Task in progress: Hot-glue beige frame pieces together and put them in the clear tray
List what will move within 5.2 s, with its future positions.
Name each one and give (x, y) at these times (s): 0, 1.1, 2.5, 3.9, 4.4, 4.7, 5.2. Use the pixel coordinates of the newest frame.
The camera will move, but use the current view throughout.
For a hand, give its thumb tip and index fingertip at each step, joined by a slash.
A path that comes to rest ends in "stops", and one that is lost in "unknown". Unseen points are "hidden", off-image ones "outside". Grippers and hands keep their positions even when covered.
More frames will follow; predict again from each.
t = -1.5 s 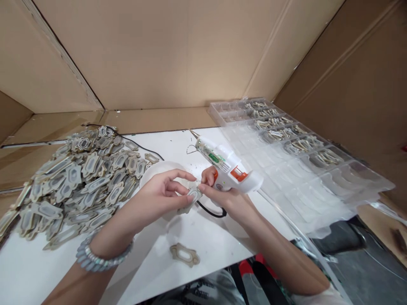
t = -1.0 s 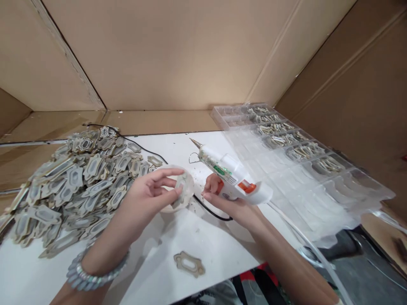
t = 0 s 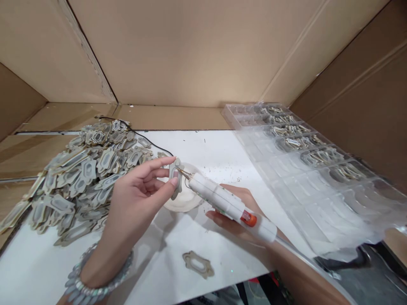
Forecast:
white hot glue gun: (226, 203) (227, 204) (221, 202) (216, 205) (216, 207) (211, 205) (221, 193)
beige frame piece: (176, 178) (175, 178) (162, 167) (166, 171) (164, 171) (163, 170) (122, 191)
left hand: (180, 178)/(173, 159) (179, 177)/(172, 159) (171, 171)/(159, 155) (171, 173)/(166, 160) (170, 172)/(165, 160) (169, 172)/(163, 160) (129, 192)/(132, 189)
right hand: (209, 212)/(227, 218) (207, 210)/(227, 215) (208, 214)/(226, 215) (207, 218)/(224, 219) (209, 217)/(224, 221) (219, 211)/(229, 215) (220, 201)/(231, 207)

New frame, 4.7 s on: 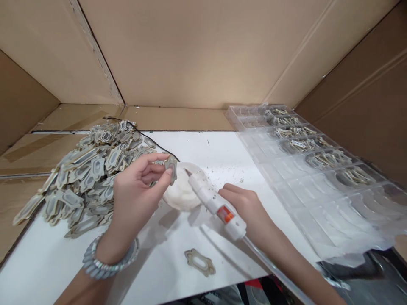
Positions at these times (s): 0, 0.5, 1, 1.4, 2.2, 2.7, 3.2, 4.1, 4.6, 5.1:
white hot glue gun: (214, 203) (223, 192) (221, 191) (223, 191) (221, 192) (222, 192) (223, 191) (253, 185) (257, 193) (239, 207)
beige frame piece: (168, 168) (129, 188) (143, 205) (144, 206) (136, 205) (144, 206) (147, 207) stops
beige frame piece: (200, 262) (200, 262) (200, 262) (200, 262) (200, 262) (200, 262) (200, 262) (204, 254) (179, 177) (184, 169)
left hand: (174, 170)/(168, 158) (135, 189)/(137, 186) (137, 193)/(142, 190) (168, 232)/(172, 228) (134, 207)/(129, 207) (145, 206)/(138, 206) (159, 233)/(156, 223) (208, 265)/(211, 250) (187, 176)/(179, 158) (191, 171)/(181, 148)
right hand: (221, 210)/(232, 214) (222, 201)/(233, 206) (222, 202)/(233, 206) (221, 200)/(235, 206) (222, 201)/(235, 207) (221, 201)/(234, 207) (221, 200)/(236, 205) (226, 196)/(246, 208) (225, 203)/(242, 209) (223, 205)/(239, 215)

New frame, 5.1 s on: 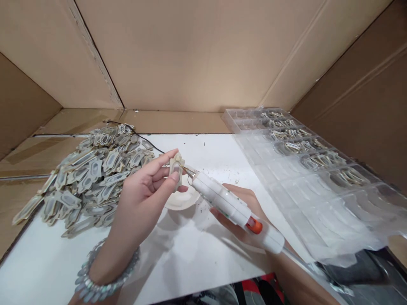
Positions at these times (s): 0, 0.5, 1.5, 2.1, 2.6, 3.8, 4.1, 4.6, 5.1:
white hot glue gun: (230, 207) (230, 206) (229, 207) (226, 205) (233, 197) (221, 211) (221, 210) (221, 211) (219, 214)
beige frame piece: (176, 170) (178, 171) (177, 172) (174, 171) (162, 167) (164, 169) stops
left hand: (183, 172)/(175, 150) (186, 173)/(180, 151) (184, 175)/(178, 154) (173, 177)/(177, 161) (171, 164)/(158, 154) (172, 172)/(162, 156) (170, 173)/(164, 157) (166, 174)/(164, 158) (167, 176)/(163, 157)
right hand: (215, 205)/(230, 214) (215, 205)/(229, 213) (215, 204)/(232, 215) (217, 203)/(235, 215) (221, 200)/(237, 209) (213, 215)/(230, 221) (213, 215)/(227, 222) (213, 214)/(227, 221) (217, 217)/(225, 224)

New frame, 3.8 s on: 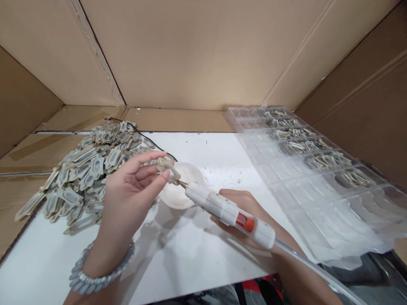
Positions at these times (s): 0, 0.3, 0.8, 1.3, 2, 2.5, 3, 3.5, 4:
white hot glue gun: (224, 211) (223, 210) (223, 210) (222, 213) (226, 212) (226, 213) (225, 212) (224, 210) (228, 198)
left hand: (175, 171)/(165, 154) (172, 172)/(167, 155) (168, 173)/(166, 157) (169, 174)/(166, 155) (170, 173)/(164, 153) (169, 173)/(164, 152) (170, 174)/(165, 154) (169, 173)/(163, 153) (167, 172)/(153, 146)
right hand: (216, 214)/(233, 221) (215, 215)/(230, 222) (216, 213)/(230, 221) (219, 217)/(228, 224) (216, 216)/(232, 224) (215, 215)/(232, 224) (216, 213)/(233, 222) (215, 213)/(232, 222) (218, 204)/(234, 211)

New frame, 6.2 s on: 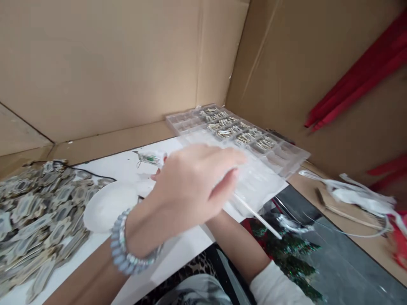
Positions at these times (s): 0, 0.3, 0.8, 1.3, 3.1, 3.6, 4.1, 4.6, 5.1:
white hot glue gun: hidden (166, 154) (166, 149) (157, 143) (148, 151) (151, 151) stops
left hand: (227, 168)/(241, 170) (216, 191)/(218, 198) (178, 189)/(169, 183) (159, 175)/(164, 180) (158, 181)/(155, 193) (160, 176)/(159, 190) (160, 180)/(157, 192) stops

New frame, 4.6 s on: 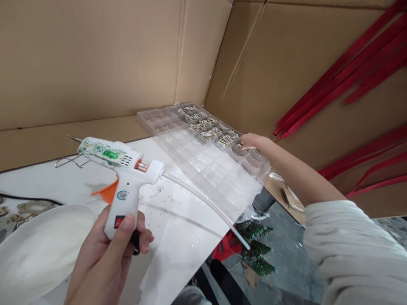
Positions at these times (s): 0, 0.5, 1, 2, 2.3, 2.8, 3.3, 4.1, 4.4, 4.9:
white hot glue gun: (125, 169) (125, 166) (128, 168) (98, 147) (71, 133) (3, 126) outside outside outside outside
stack of beige frame pieces: hidden (242, 143) (246, 138) (134, 284) outside outside outside outside outside (83, 297)
left hand: (143, 209)/(136, 217) (141, 210)/(134, 219) (145, 207)/(136, 214) (110, 178)/(111, 192) (86, 170)/(86, 186) (39, 163)/(42, 184) (26, 163)/(23, 188) (5, 156)/(10, 191) (1, 156)/(12, 185) (11, 155)/(18, 183)
right hand: (238, 150)/(239, 147) (239, 150)/(240, 147) (240, 140)/(244, 137) (129, 304)/(126, 290) outside outside outside/(80, 300) outside outside (101, 293)/(90, 288)

